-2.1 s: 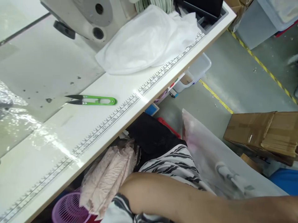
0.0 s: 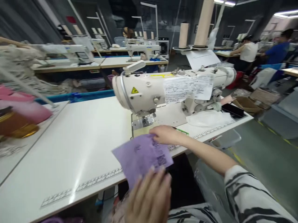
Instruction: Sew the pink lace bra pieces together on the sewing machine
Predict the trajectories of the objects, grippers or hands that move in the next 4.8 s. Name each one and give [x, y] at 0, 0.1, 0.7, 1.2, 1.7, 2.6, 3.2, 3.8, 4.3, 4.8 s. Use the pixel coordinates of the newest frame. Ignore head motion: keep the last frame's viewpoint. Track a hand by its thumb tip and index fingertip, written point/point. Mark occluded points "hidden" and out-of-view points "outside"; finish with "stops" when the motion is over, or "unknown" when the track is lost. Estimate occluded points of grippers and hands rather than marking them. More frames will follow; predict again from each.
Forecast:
purple paper ticket with QR codes: [142, 160] [135, 161] [134, 147] [138, 146] stops
white fabric piece: [209, 118] [209, 118] [208, 119] [210, 118] [231, 116] [221, 119] stops
black smartphone: hidden hidden hidden hidden [217, 117] [206, 128] [208, 131] [185, 168] [173, 175] [171, 176]
left hand: [160, 184]/[160, 168] [159, 173]/[155, 155] [156, 160]/[154, 142] [187, 145]/[192, 131] [217, 124]/[212, 113] [202, 137]/[197, 119] [206, 143]/[195, 121] [170, 178]/[161, 157] [166, 169]/[160, 154] [164, 167]/[160, 157]
right hand: [158, 136]/[153, 138] [158, 133]/[152, 132] [232, 115]/[227, 111] [220, 117]/[215, 115] [248, 119]/[243, 117] [226, 128]/[222, 128] [215, 133]/[203, 129] [194, 154]/[176, 163] [181, 168]/[170, 167] unknown

